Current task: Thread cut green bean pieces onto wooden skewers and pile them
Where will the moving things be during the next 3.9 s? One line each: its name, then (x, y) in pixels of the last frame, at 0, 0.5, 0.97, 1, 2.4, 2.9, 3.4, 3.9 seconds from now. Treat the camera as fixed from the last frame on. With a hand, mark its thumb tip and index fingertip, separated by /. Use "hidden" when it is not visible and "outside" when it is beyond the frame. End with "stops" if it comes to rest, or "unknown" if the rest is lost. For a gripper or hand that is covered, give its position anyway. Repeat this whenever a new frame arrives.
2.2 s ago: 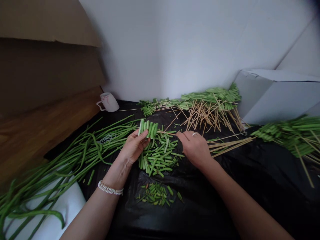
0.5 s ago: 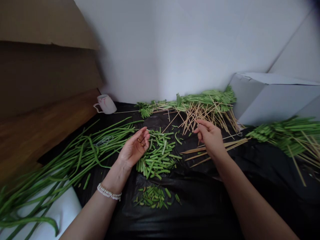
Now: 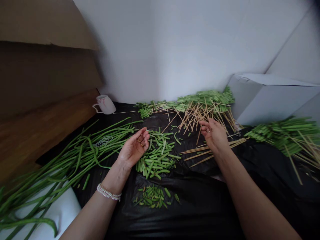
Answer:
left hand: (142, 133)/(145, 129) (142, 133)/(145, 128) (154, 138)/(154, 139) (155, 139)/(154, 140) (157, 140)/(158, 137) (161, 147)/(156, 151) (158, 146)/(157, 147) (154, 138)/(156, 139)
right hand: (208, 118)/(209, 119) (196, 124)/(193, 123) (195, 126)/(196, 124) (193, 130)/(194, 129) (178, 143)/(169, 137) (178, 142)/(172, 136) (178, 142)/(172, 136) (177, 144)/(169, 138)

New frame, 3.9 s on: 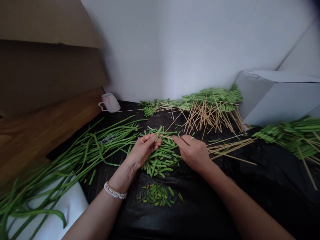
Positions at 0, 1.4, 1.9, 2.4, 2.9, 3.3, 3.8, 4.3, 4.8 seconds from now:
cut green bean piece: (158, 135) (161, 135) (162, 136) (163, 136) (164, 136) (158, 132) (159, 133) (159, 134) (167, 136)
left hand: (158, 137)/(160, 137) (161, 140)/(162, 139) (162, 142)/(163, 141) (164, 142)/(165, 142) (166, 143)/(167, 142) (157, 136)/(157, 135) (158, 138)/(159, 137) (158, 136)/(160, 134) (166, 139)/(168, 139)
right hand: (181, 143)/(173, 137) (180, 147)/(173, 144) (179, 147)/(173, 147) (177, 147)/(174, 151) (176, 146)/(174, 150) (179, 145)/(175, 143) (179, 147)/(175, 149) (177, 147)/(174, 150) (173, 145)/(170, 146)

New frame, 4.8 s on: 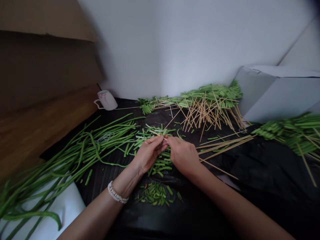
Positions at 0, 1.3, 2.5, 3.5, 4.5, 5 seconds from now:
left hand: (163, 137)/(166, 138) (152, 143)/(149, 145) (153, 136)/(152, 134) (148, 133)/(149, 129) (152, 135)/(151, 132) (154, 136)/(153, 134)
right hand: (171, 144)/(168, 144) (178, 142)/(172, 138) (177, 142)/(171, 137) (177, 143)/(171, 138) stops

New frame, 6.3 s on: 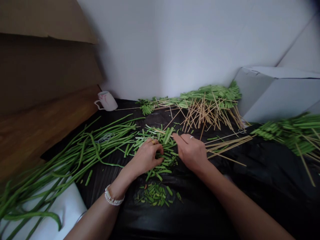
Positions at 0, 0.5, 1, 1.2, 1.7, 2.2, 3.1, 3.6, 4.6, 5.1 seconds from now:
cut green bean piece: hidden (156, 138) (149, 133) (149, 133) (150, 132) (151, 134) (161, 138) (160, 137) stops
left hand: (164, 157)/(162, 155) (159, 139)/(156, 138) (150, 133)/(153, 130) (150, 133)/(153, 129) (151, 132)/(154, 130) (153, 133)/(156, 132) (159, 139)/(158, 139) (164, 144)/(162, 144) (152, 135)/(152, 133) (150, 134)/(149, 131)
right hand: (179, 141)/(173, 135) (181, 140)/(174, 133) (178, 142)/(171, 136) (178, 143)/(171, 136) (177, 143)/(171, 137) (177, 144)/(171, 139) (174, 146)/(169, 142) (175, 144)/(169, 138) stops

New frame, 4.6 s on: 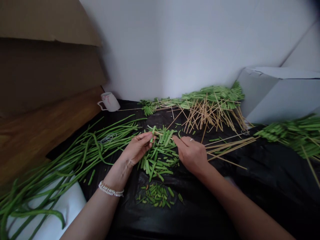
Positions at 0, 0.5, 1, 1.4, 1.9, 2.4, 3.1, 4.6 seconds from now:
cut green bean piece: (153, 134) (151, 133) (153, 134) (153, 134) (159, 138) (163, 133) (163, 133) (161, 137)
left hand: (154, 136)/(154, 134) (151, 135)/(151, 132) (154, 136)/(152, 135) (154, 136)/(153, 135) (159, 140)/(157, 139) (161, 154)/(153, 154) (156, 138)/(155, 137) (156, 136)/(156, 137)

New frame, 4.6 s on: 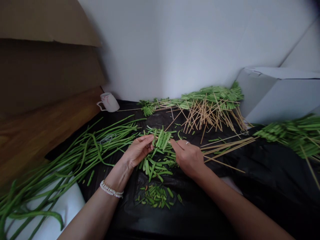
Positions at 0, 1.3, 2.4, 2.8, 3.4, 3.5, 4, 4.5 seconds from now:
cut green bean piece: (154, 137) (162, 132) (157, 136) (158, 136) hidden hidden hidden hidden
cut green bean piece: hidden (156, 152) (150, 133) (151, 134) (151, 137) (151, 137) (159, 131) (159, 131)
left hand: (155, 137)/(155, 137) (156, 155)/(157, 154) (151, 136)/(151, 132) (151, 135)/(152, 133) (152, 137)/(152, 136) (153, 138)/(153, 137) (158, 146)/(158, 142) (158, 150)/(159, 149)
right hand: (178, 147)/(170, 141) (181, 142)/(175, 136) (177, 145)/(171, 139) (177, 145)/(171, 139) (177, 147)/(170, 141) (176, 147)/(170, 142) (181, 143)/(174, 136) (181, 143)/(174, 136)

